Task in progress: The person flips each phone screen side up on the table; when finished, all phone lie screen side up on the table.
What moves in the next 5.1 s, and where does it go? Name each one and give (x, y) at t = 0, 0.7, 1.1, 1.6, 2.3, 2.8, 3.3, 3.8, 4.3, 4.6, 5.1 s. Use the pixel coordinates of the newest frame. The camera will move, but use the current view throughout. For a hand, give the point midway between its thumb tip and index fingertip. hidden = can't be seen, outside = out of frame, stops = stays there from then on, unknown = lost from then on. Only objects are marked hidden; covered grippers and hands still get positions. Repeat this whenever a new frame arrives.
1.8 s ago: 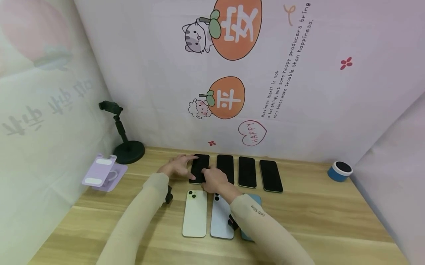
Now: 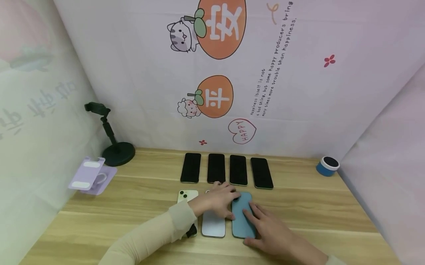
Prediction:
left hand: (244, 207) (243, 206) (242, 196) (244, 192) (242, 189) (240, 189) (239, 186) (248, 187) (254, 188) (251, 196) (248, 211)
right hand: (247, 224) (243, 223) (243, 223) (243, 221) (242, 219) (241, 211) (248, 204) (250, 205) (256, 210) (257, 213) (254, 218)

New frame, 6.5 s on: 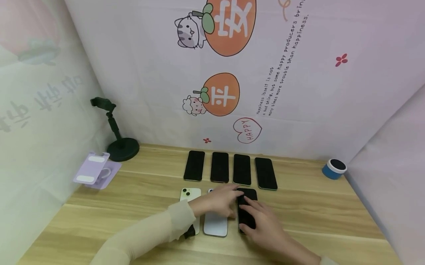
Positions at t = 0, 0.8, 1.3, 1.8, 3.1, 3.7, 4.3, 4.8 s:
pale lavender-white smartphone: (216, 218) (215, 212) (215, 211) (216, 210) (213, 208) (215, 211) (220, 213) (220, 213)
left hand: (244, 205) (218, 205) (220, 199) (221, 188) (217, 188) (222, 189) (232, 195) (231, 199)
right hand: (243, 217) (219, 225) (219, 224) (219, 224) (220, 213) (232, 202) (233, 211) (235, 214)

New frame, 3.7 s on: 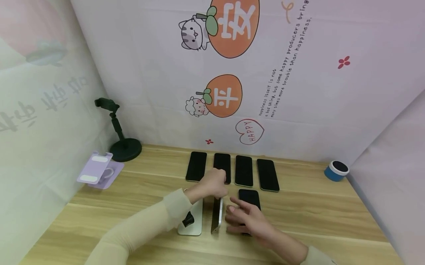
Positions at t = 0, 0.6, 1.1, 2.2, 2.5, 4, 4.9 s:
pale lavender-white smartphone: (217, 211) (223, 214) (223, 214) (219, 212) (219, 213) (224, 204) (224, 204)
left hand: (225, 189) (234, 196) (233, 200) (223, 210) (223, 211) (195, 202) (191, 200)
right hand: (234, 203) (235, 212) (237, 215) (224, 227) (224, 230) (202, 224) (193, 221)

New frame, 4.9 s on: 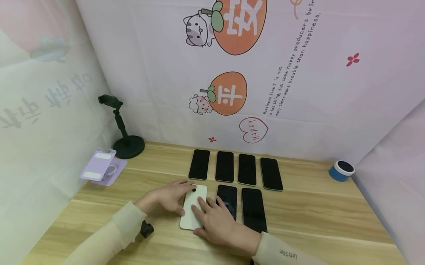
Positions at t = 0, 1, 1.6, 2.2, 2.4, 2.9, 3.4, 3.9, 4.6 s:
cream yellow smartphone: (194, 207) (195, 203) (195, 201) (190, 199) (190, 199) (199, 203) (204, 206) (203, 206) (199, 206)
left hand: (194, 199) (199, 184) (196, 185) (193, 181) (193, 180) (210, 180) (220, 183) (218, 190) (200, 205)
right hand: (196, 220) (197, 216) (198, 214) (205, 202) (209, 196) (215, 199) (216, 207) (217, 209) (204, 212)

